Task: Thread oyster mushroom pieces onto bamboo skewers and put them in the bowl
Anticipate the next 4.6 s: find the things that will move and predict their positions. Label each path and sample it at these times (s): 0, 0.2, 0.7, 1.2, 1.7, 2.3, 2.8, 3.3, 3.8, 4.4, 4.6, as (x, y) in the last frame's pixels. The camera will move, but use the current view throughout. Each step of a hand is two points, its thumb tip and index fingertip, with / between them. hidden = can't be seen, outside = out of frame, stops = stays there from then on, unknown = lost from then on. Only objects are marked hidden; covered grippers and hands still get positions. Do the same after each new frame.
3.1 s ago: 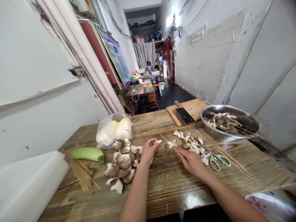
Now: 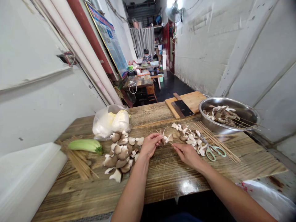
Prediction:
bamboo skewer with mushroom pieces: (169, 141) (169, 141) (168, 142) (172, 138) (195, 124) (171, 138) (167, 142) (167, 142) (168, 142) (169, 139) (176, 133)
small oyster mushroom piece: (162, 135) (162, 134) (161, 135) (168, 131) (194, 117) (167, 133) (164, 137) (163, 137) (164, 138) hidden hidden
small white-stemmed oyster mushroom piece: hidden hidden hidden hidden hidden (158, 129) (154, 132) (154, 132) (156, 132) (163, 134) (171, 127)
left hand: (163, 136)/(161, 136) (161, 134)/(161, 136) (161, 136)/(158, 139) (159, 133)/(159, 135) (185, 133)/(182, 136) (160, 130)/(158, 129) (154, 131)/(154, 131) (155, 131)/(154, 131) (157, 132)/(155, 132) (161, 134)/(162, 134) (158, 133)/(157, 132)
right hand: (175, 148)/(170, 148) (175, 148)/(170, 148) (174, 149)/(169, 148) (177, 144)/(172, 142) (196, 132)/(192, 127) (177, 146)/(171, 143) (173, 149)/(168, 147) (174, 149)/(168, 148) (174, 149)/(169, 148) (174, 148)/(169, 145) (181, 142)/(176, 137)

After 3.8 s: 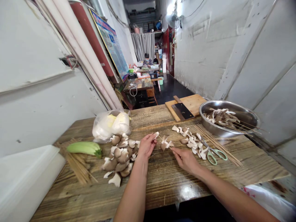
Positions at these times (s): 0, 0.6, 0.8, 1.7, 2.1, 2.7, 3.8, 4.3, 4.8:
bamboo skewer with mushroom pieces: (168, 146) (169, 142) (176, 136) (183, 131) (171, 141) (168, 144) (177, 135) (185, 129) (183, 130)
small white-stemmed oyster mushroom piece: (156, 134) (164, 137) (172, 130) (179, 126) (166, 136) (163, 141) (173, 130) hidden hidden
tapered oyster mushroom piece: hidden hidden hidden (169, 139) (158, 136) (153, 133) (164, 133) (167, 130) (161, 132)
left hand: (158, 135)/(155, 135) (162, 137)/(162, 137) (158, 136)/(158, 135) (172, 144)/(172, 136) (161, 142)/(158, 129) (152, 135)/(151, 133) (151, 134)/(151, 134) (166, 131)/(168, 127) (171, 132)/(171, 131)
right hand: (175, 153)/(169, 151) (175, 151)/(169, 148) (182, 145)/(177, 140) (187, 141)/(182, 136) (178, 149)/(172, 145) (177, 151)/(171, 148) (183, 145)/(177, 139) (190, 140)/(185, 134) (187, 141)/(182, 136)

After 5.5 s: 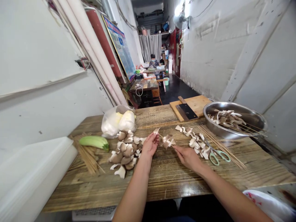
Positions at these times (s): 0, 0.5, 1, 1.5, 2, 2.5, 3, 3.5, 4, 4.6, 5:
bamboo skewer with mushroom pieces: (170, 143) (170, 143) (170, 143) (170, 144) (171, 143) (170, 144) (170, 144) (170, 143) (169, 142) (171, 141) (196, 123)
tapered oyster mushroom piece: (157, 131) (159, 131) (158, 132) (159, 131) (160, 132) (160, 132) (161, 133) (164, 134) (163, 134) (165, 134) (199, 115)
left hand: (156, 135)/(155, 134) (157, 134)/(156, 133) (157, 134)/(156, 133) (158, 134)/(156, 133) (158, 134)/(156, 134) (159, 134)/(157, 135) (160, 135)/(158, 135) (163, 136)/(161, 137) (161, 135)/(162, 134) (160, 135)/(161, 135) (179, 133)/(180, 130)
right hand: (177, 151)/(172, 149) (177, 151)/(173, 149) (177, 151)/(172, 149) (177, 151)/(172, 149) (177, 151)/(173, 150) (178, 151)/(173, 149) (177, 152)/(172, 150) (177, 151)/(172, 149) (176, 151)/(171, 148) (177, 149)/(172, 147) (199, 136)/(195, 129)

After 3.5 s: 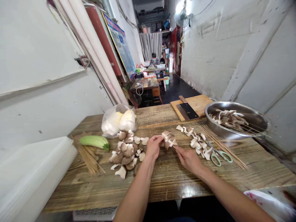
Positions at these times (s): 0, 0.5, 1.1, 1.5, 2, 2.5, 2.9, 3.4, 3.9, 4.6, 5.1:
bamboo skewer with mushroom pieces: (171, 143) (170, 143) (172, 141) (198, 123) (196, 124) (186, 130) (174, 137) (171, 141) stops
tapered oyster mushroom piece: (165, 134) (164, 134) (166, 134) (200, 115) (196, 116) (184, 122) (169, 131) (166, 134) (167, 134) hidden hidden
broad-capped oyster mushroom piece: (179, 128) (179, 128) (179, 128) (179, 128) (172, 129) (165, 129) (157, 131) (158, 132) (158, 132) (163, 134) (164, 134)
left hand: (164, 136)/(162, 137) (162, 135)/(163, 135) (161, 135)/(162, 135) (180, 133)/(181, 130) (187, 133)/(186, 130) (171, 131)/(168, 130) (160, 131)/(158, 132) (160, 131)/(158, 132) (162, 131)/(157, 133) (161, 130)/(161, 132) (163, 132)/(161, 133)
right hand: (178, 152)/(173, 149) (177, 152)/(172, 149) (179, 149)/(173, 147) (201, 137)/(197, 130) (199, 137)/(194, 131) (190, 141)/(185, 135) (181, 148)/(175, 144) (179, 150)/(174, 146) stops

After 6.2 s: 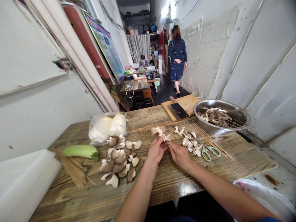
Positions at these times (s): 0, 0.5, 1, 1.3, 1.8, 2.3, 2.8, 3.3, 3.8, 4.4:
bamboo skewer with mushroom pieces: (163, 136) (165, 137) (162, 139) (163, 138) (163, 139) (164, 138) (165, 136) (188, 124) (210, 141) (213, 146)
broad-capped oyster mushroom piece: (155, 130) (156, 130) (153, 132) (154, 133) (154, 133) (155, 133) (156, 131) (179, 116) (200, 133) (204, 138)
left hand: (165, 136)/(163, 136) (164, 135)/(163, 136) (160, 133)/(160, 133) (161, 134)/(161, 134) (157, 132)/(155, 133) (158, 131)/(156, 132) (162, 135)/(160, 132) (164, 137)/(164, 139) (180, 133)/(183, 132) (186, 132)/(188, 132)
right hand: (170, 147)/(166, 145) (171, 146)/(168, 149) (170, 148)/(168, 151) (170, 147)/(168, 151) (170, 147)/(169, 152) (170, 147)/(169, 152) (171, 145)/(170, 149) (194, 137)/(189, 136) (217, 156)/(212, 152) (222, 162)/(215, 159)

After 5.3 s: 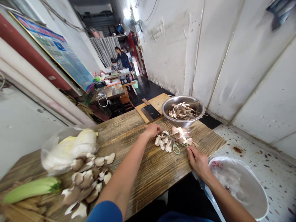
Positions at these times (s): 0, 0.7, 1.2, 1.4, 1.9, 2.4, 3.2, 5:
bamboo skewer with mushroom pieces: (183, 137) (178, 138) (135, 147) (132, 145) (135, 147) stops
broad-capped oyster mushroom piece: (175, 131) (170, 132) (124, 147) (122, 145) (124, 147) (124, 149) (124, 149) hidden
slender-stemmed oyster mushroom piece: hidden (153, 132) (119, 143) (114, 142) (118, 142) (119, 142) (120, 141) (122, 141)
left hand: (160, 133)/(161, 132) (151, 133)/(151, 133) (120, 143)/(118, 141) (114, 143)/(114, 142) (116, 143)/(118, 143) (118, 143)/(119, 145) (118, 143)/(121, 144) (121, 144)/(123, 142)
right hand: (188, 150)/(185, 147) (184, 152)/(181, 148) (145, 155)/(144, 157) (141, 152)/(140, 152) (144, 153)/(142, 153) stops

